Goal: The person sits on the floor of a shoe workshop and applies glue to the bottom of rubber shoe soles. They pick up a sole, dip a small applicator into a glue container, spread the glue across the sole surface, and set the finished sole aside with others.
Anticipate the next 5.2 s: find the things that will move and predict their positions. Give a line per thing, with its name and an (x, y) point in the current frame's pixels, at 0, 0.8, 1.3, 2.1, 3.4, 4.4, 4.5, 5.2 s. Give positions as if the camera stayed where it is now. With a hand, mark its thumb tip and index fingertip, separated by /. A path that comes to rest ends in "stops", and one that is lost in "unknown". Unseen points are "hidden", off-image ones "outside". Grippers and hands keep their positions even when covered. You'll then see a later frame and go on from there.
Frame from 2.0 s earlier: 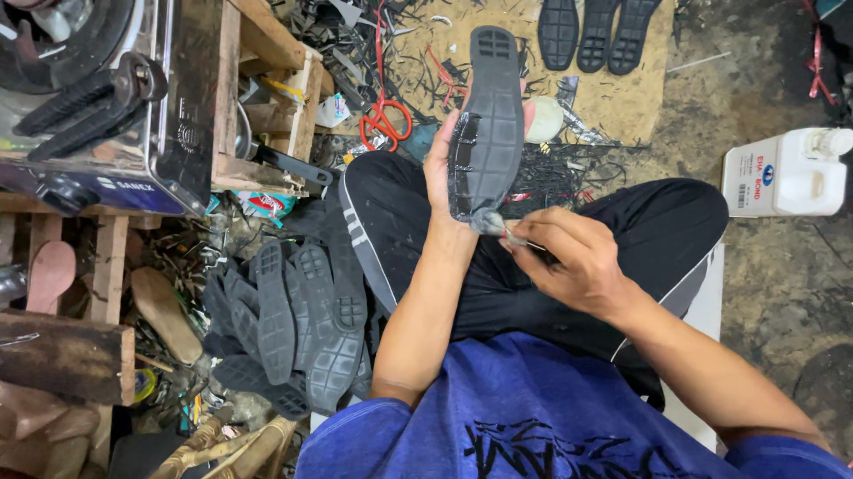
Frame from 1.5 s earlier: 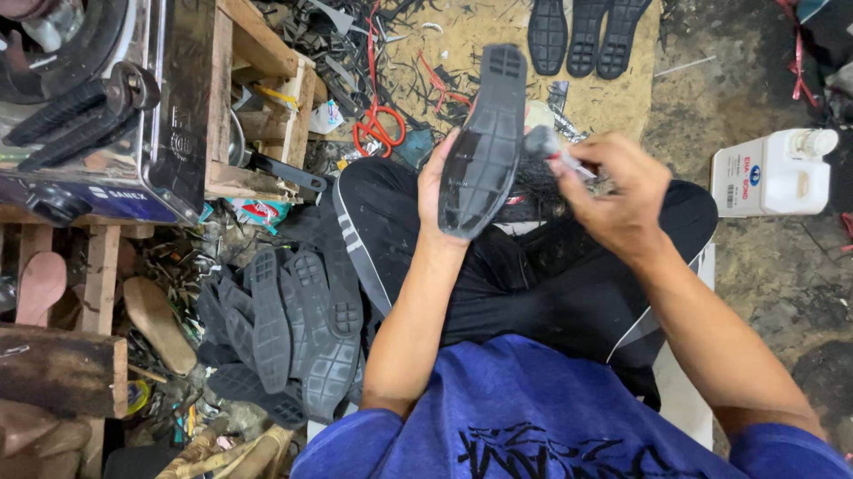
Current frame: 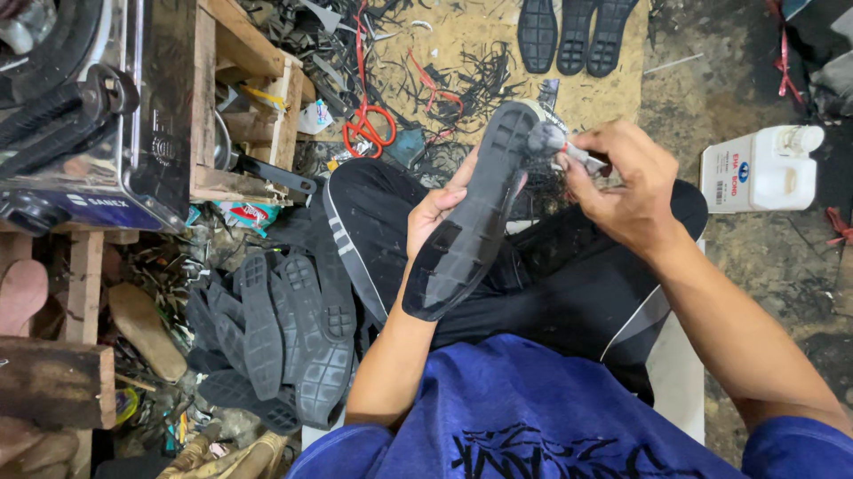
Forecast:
black rubber shoe sole: (477, 213) (482, 221) (473, 219) (480, 213) (473, 191) (486, 223) (481, 223) (472, 209)
small glue applicator with cloth tip: (565, 146) (568, 128) (564, 130) (506, 196) (468, 267) (542, 127) (551, 132) (542, 162)
left hand: (453, 199)/(491, 139) (460, 211)/(499, 132) (447, 211)/(483, 132) (432, 161)/(499, 134) (401, 148)/(474, 115) (431, 176)/(499, 145) (425, 176)/(491, 143) (417, 163)/(480, 136)
right hand: (558, 173)/(567, 160) (570, 137)/(585, 123) (564, 145)/(578, 133) (519, 196)/(519, 176) (482, 275)/(483, 265) (543, 139)/(554, 124) (552, 142)/(561, 127) (545, 171)/(548, 155)

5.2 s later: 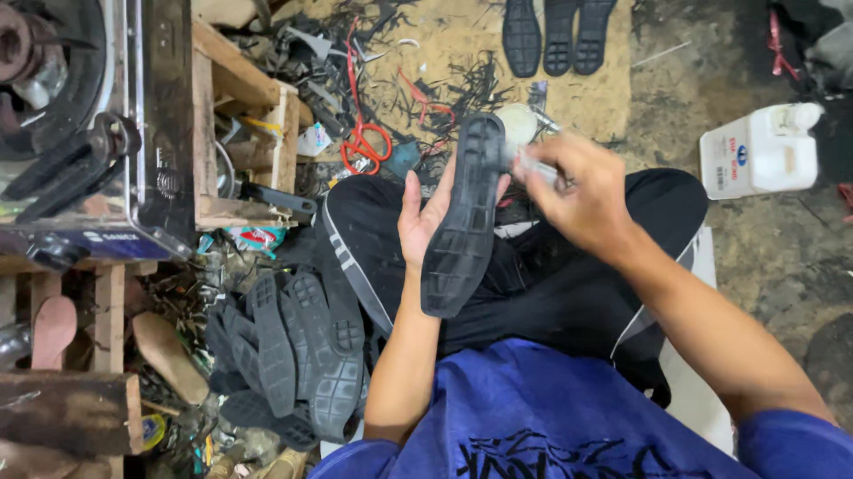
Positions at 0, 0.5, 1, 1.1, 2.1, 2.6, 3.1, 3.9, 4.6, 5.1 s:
black rubber shoe sole: (468, 216) (485, 195) (480, 105) (487, 78) (482, 32) stops
black rubber shoe sole: (341, 298) (341, 298) (341, 298) (341, 298) (341, 298) (341, 298) (341, 298) (341, 298) (383, 218) (488, 152)
small glue applicator with cloth tip: (528, 164) (512, 175) (578, 155) (589, 165) (588, 159) (589, 157) (590, 156) (574, 142) (533, 123) (513, 158)
left hand: (408, 176)/(467, 144) (437, 168)/(487, 148) (448, 80)/(471, 74) (457, 52)/(480, 43) unknown
right hand: (531, 172)/(532, 156) (506, 182)/(511, 170) (575, 160)/(579, 153) (584, 163)/(587, 158) (584, 162)/(590, 156) (586, 159)/(592, 153) (588, 159)/(595, 155) (570, 146)/(581, 141) (533, 128)/(538, 121) (517, 166)/(525, 152)

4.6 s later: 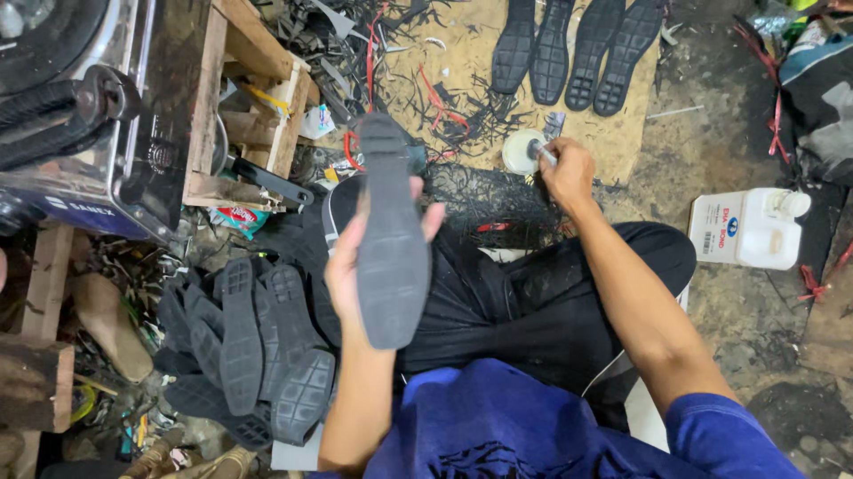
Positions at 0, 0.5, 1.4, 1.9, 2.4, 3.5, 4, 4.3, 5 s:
black rubber shoe sole: (391, 233) (503, 180) (502, 172) (494, 166) (488, 167) (486, 222) (492, 233) (487, 243) (493, 259)
small glue applicator with cloth tip: (542, 152) (533, 195) (496, 266) (492, 260) (517, 252) (519, 283) (551, 245) (542, 263) (596, 194)
left hand: (354, 223)/(372, 173) (479, 175)/(500, 135) (474, 168)/(496, 122) (455, 153)/(477, 112) (456, 154)/(482, 114) (469, 206)/(500, 143) (465, 223)/(506, 165) (463, 238)/(507, 173) (472, 252)/(519, 175)
right hand: (542, 157)/(548, 150) (535, 204)/(546, 192) (497, 272)/(503, 258) (496, 277)/(502, 262) (522, 260)/(531, 248) (531, 286)/(541, 279) (554, 253)/(564, 249) (555, 266)/(564, 257) (595, 199)/(612, 193)

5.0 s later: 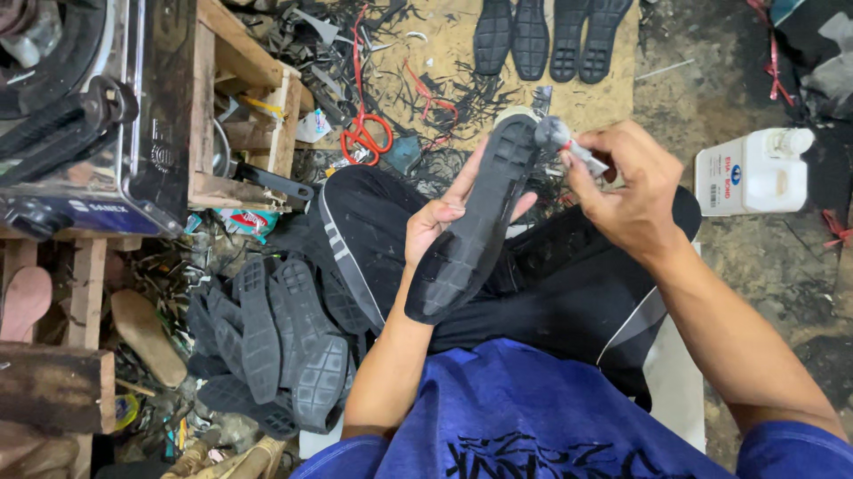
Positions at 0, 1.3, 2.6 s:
small glue applicator with cloth tip: (569, 144) (540, 147) (496, 222)
left hand: (452, 213)/(494, 137) (458, 199)/(504, 147) (402, 160)/(482, 131)
right hand: (569, 149)/(583, 140) (537, 163)/(546, 148) (500, 241)/(497, 229)

